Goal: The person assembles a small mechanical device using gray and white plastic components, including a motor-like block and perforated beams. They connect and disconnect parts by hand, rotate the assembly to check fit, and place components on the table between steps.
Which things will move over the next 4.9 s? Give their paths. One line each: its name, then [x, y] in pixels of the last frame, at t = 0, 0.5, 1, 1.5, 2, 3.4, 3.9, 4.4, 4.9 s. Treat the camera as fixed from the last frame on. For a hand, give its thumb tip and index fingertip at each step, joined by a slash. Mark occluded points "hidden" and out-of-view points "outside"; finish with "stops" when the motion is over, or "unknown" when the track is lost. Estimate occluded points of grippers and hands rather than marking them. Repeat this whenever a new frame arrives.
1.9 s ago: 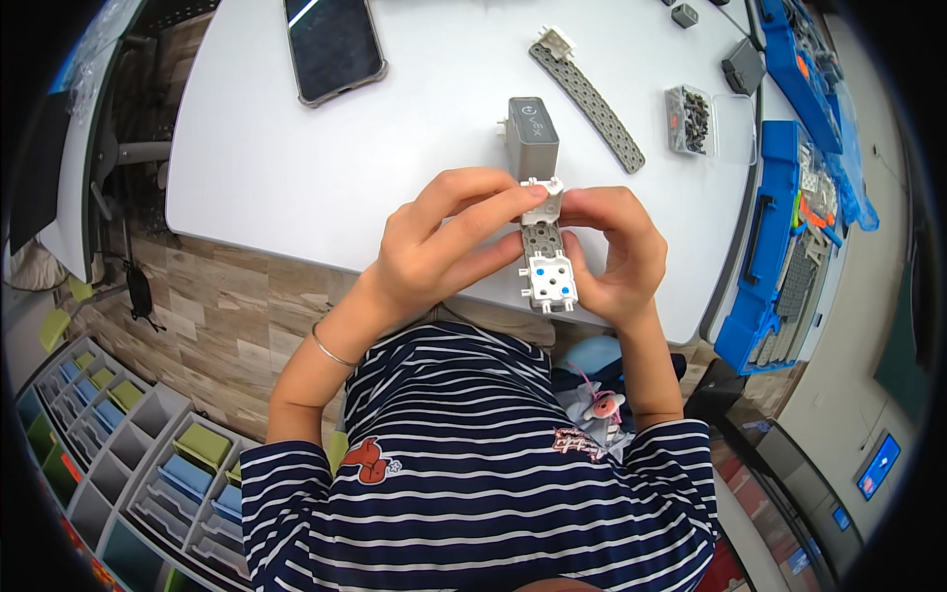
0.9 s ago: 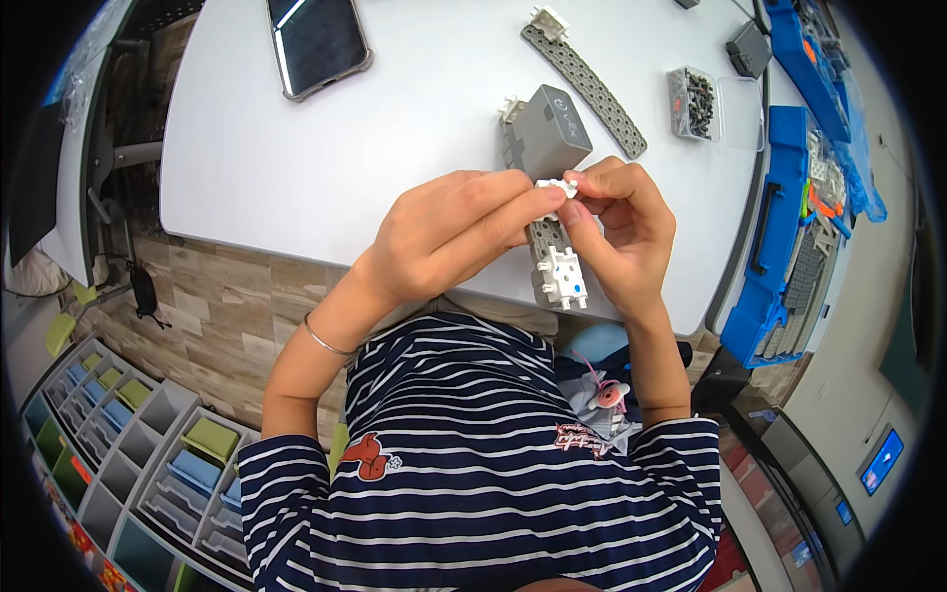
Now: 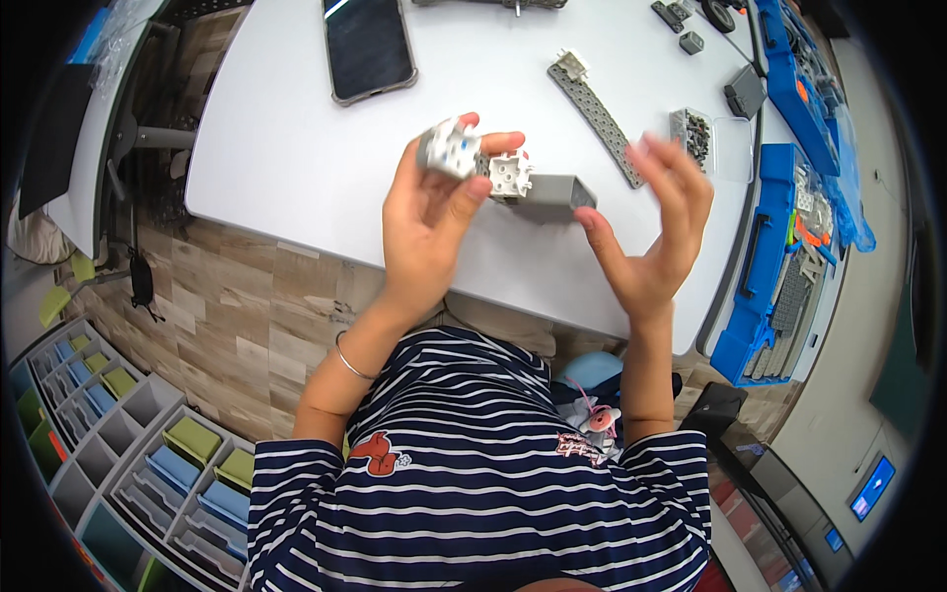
gray perforated beam with white connectors: [496, 176] [487, 173] [533, 173] [516, 178] [518, 179] [514, 181] [505, 149] [497, 131] [414, 142]
gray motor block: [553, 198] [505, 239] [570, 213] [560, 214] [559, 215] [560, 226] [544, 227] [535, 210] [656, 194]
left hand: [489, 178]/[477, 123] [482, 146]/[485, 147] [532, 194]/[520, 224] [527, 200]/[528, 226] [531, 207]/[531, 224] [533, 215]/[532, 208] [510, 160]/[517, 193] [492, 138]/[501, 181] [385, 103]/[442, 157]
right hand: [586, 199]/[627, 144] [500, 269]/[519, 190] [572, 194]/[576, 163] [558, 195]/[551, 179] [561, 193]/[553, 178] [555, 211]/[560, 179] [530, 210]/[555, 179] [515, 196]/[540, 171] [677, 170]/[675, 157]

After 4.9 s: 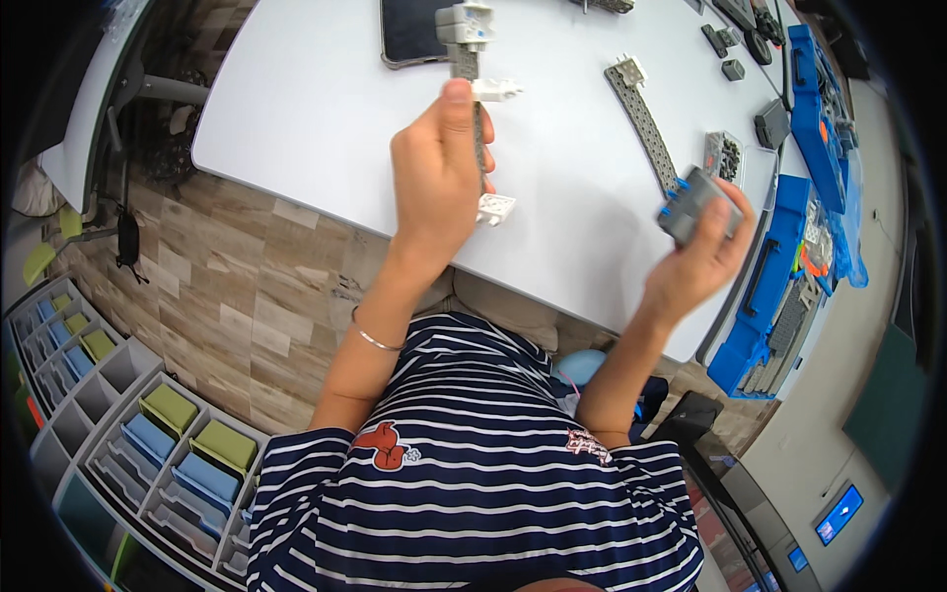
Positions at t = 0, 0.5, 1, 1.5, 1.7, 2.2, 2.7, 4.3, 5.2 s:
gray perforated beam with white connectors: [475, 118] [503, 141] [517, 161] [521, 169] [506, 178] [495, 158] [484, 161] [458, 92] [485, 83]
gray motor block: [697, 210] [615, 172] stops
small gray square plate: hidden hidden [560, 208] [553, 224] [540, 232] [543, 219] [548, 194] [524, 106] [540, 120]
thin metal shaft: hidden hidden hidden [575, 208] [681, 205] hidden hidden hidden hidden
left hand: [458, 70]/[495, 138] [461, 102]/[534, 140] [502, 139]/[544, 157] [527, 164]/[549, 173] [519, 173]/[534, 174] [528, 191]/[512, 177] [527, 186]/[539, 172] [490, 95]/[509, 93] [525, 103]/[533, 106]
right hand: [719, 191]/[715, 178] [623, 156]/[643, 126] [533, 224]/[582, 161] [590, 204]/[598, 172] [711, 189]/[702, 170] [541, 229]/[562, 197] [538, 212]/[559, 163] [536, 142]/[563, 79] [528, 140]/[556, 123]

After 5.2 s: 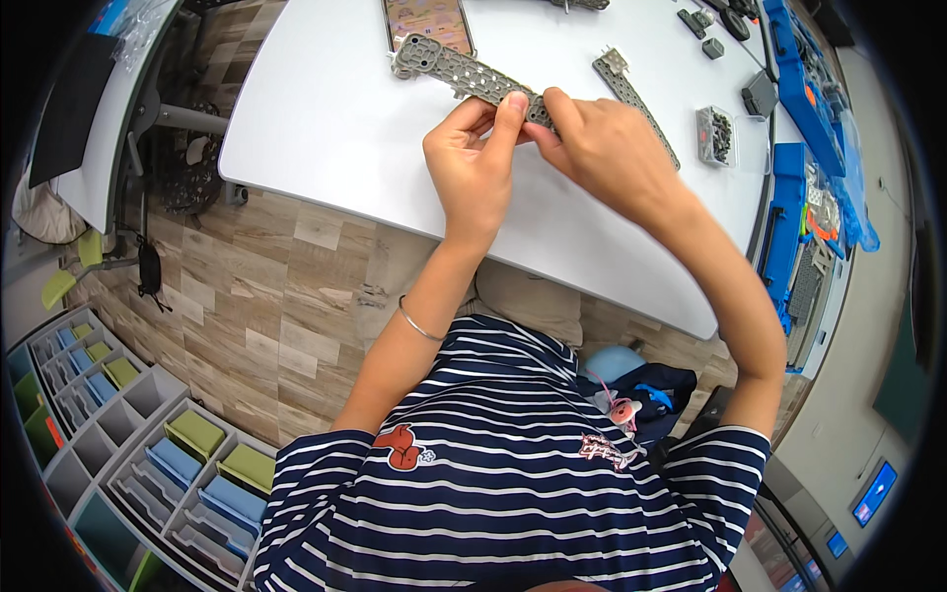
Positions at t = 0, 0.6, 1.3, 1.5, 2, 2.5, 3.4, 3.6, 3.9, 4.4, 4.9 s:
gray perforated beam with white connectors: [485, 83] [537, 86] [503, 72] [500, 84] [516, 109] [523, 123] [507, 103] [500, 101] [511, 103] [510, 102] [497, 105]
small gray square plate: [539, 111] [577, 132] [615, 116] [583, 82] [576, 110] [573, 122] [528, 134] [525, 130] hidden hidden hidden
left hand: [522, 95]/[530, 99] [561, 112]/[563, 124] [539, 93]/[554, 107] [532, 89]/[557, 95] [538, 115]/[577, 125] [552, 128]/[586, 131] [520, 132]/[550, 110] [504, 104]/[546, 102] [527, 96]/[572, 114] [527, 99]/[577, 115] [516, 99]/[562, 120]
right hand: [530, 131]/[553, 112] [568, 142]/[599, 126] [609, 120]/[618, 127] [584, 98]/[605, 93] [567, 131]/[583, 116] [564, 150]/[579, 124] [559, 136]/[549, 111] [551, 119]/[547, 105] outside outside outside

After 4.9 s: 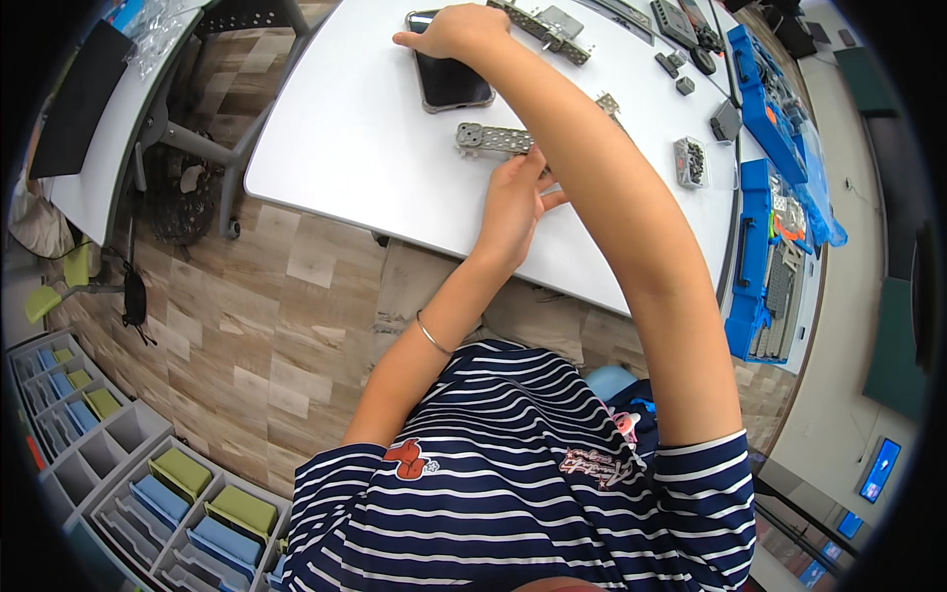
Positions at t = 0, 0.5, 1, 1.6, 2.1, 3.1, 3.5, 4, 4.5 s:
gray perforated beam with white connectors: [518, 142] [532, 160] [543, 165] [533, 180] stops
small gray square plate: hidden [545, 190] [562, 194] [581, 177] [575, 176] [582, 214] [577, 215] [575, 209] [556, 196]
left hand: [536, 137]/[571, 156] [534, 157]/[569, 170] [547, 158]/[580, 156] [547, 174]/[567, 157] [572, 190]/[575, 163] [584, 230]/[584, 200] [581, 232]/[583, 205] [580, 222]/[586, 208] [560, 204]/[570, 200]
right hand: [401, 38]/[453, 34] [549, 201]/[553, 172] [555, 214]/[568, 187] [595, 185]/[584, 182] [584, 186]/[584, 187] [594, 211]/[598, 203] [590, 210]/[598, 200] [590, 208]/[595, 198] [607, 193]/[591, 194]

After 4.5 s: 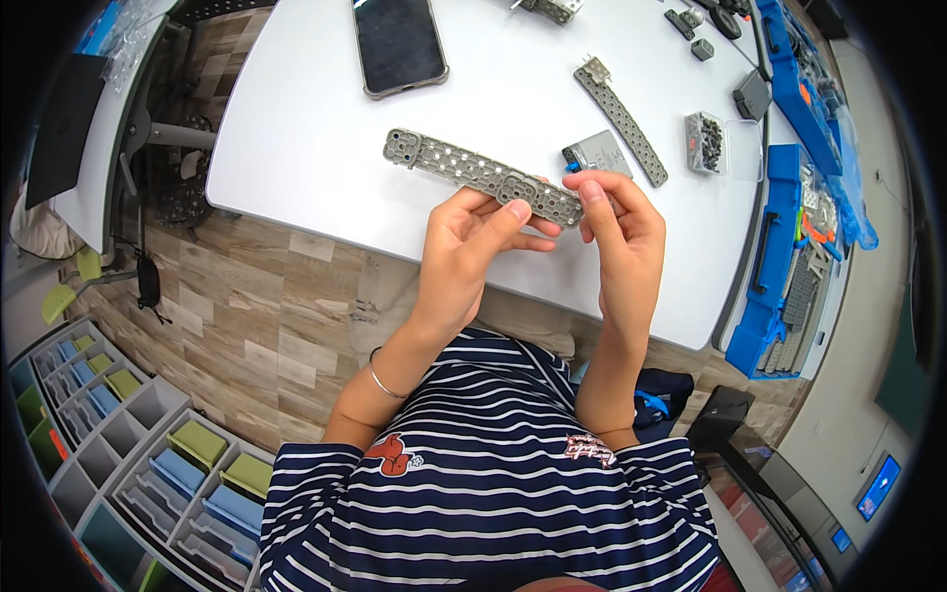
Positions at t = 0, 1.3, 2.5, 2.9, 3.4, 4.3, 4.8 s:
gray perforated beam with white connectors: [482, 175] [491, 204] [506, 185] [508, 214] [490, 290] [473, 207] [494, 206]
small gray square plate: [516, 191] [550, 230] [546, 203] [550, 233] [537, 231] [513, 226] [528, 237]
thin metal shaft: hidden hidden [637, 223] [642, 209] [570, 231] [508, 248] [519, 256]
left hand: [518, 202]/[537, 194] [551, 247]/[559, 214] [551, 220]/[556, 191] [553, 246]/[566, 217] [535, 276]/[560, 220] [502, 237]/[503, 195] [518, 249]/[532, 214]
right hand: [584, 185]/[567, 185] [550, 235]/[562, 198] [639, 202]/[649, 157] [636, 205]/[655, 166] [552, 250]/[574, 207] [587, 185]/[621, 143] [584, 189]/[611, 141]

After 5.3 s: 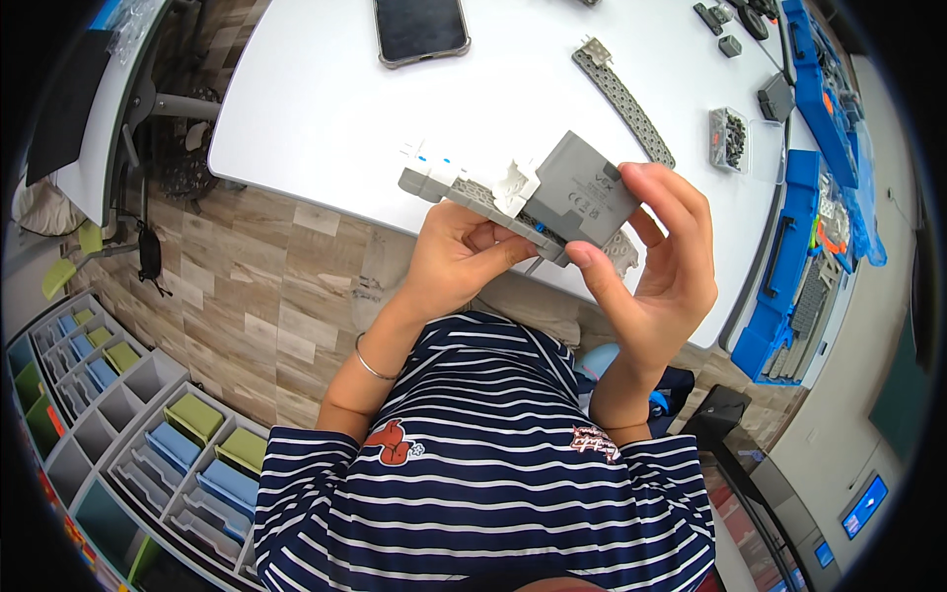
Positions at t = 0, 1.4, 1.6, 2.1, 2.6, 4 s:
gray perforated beam with white connectors: [511, 222] [515, 265] [515, 274] [507, 247] [519, 230] [519, 238]
gray motor block: [584, 192] [564, 230] [567, 238] [556, 208] [588, 204] [574, 212]
small gray square plate: [550, 253] [549, 290] [550, 299] hidden hidden [551, 262]
left hand: [526, 251]/[539, 211] [536, 275]/[530, 173] [534, 285]/[536, 194] [543, 256]/[540, 184] [538, 259]/[536, 197] [533, 250]/[531, 208]
right hand: [566, 244]/[623, 168] [543, 315]/[589, 202] [543, 323]/[595, 214] [549, 266]/[580, 175] [592, 227]/[623, 177] [573, 235]/[602, 202]

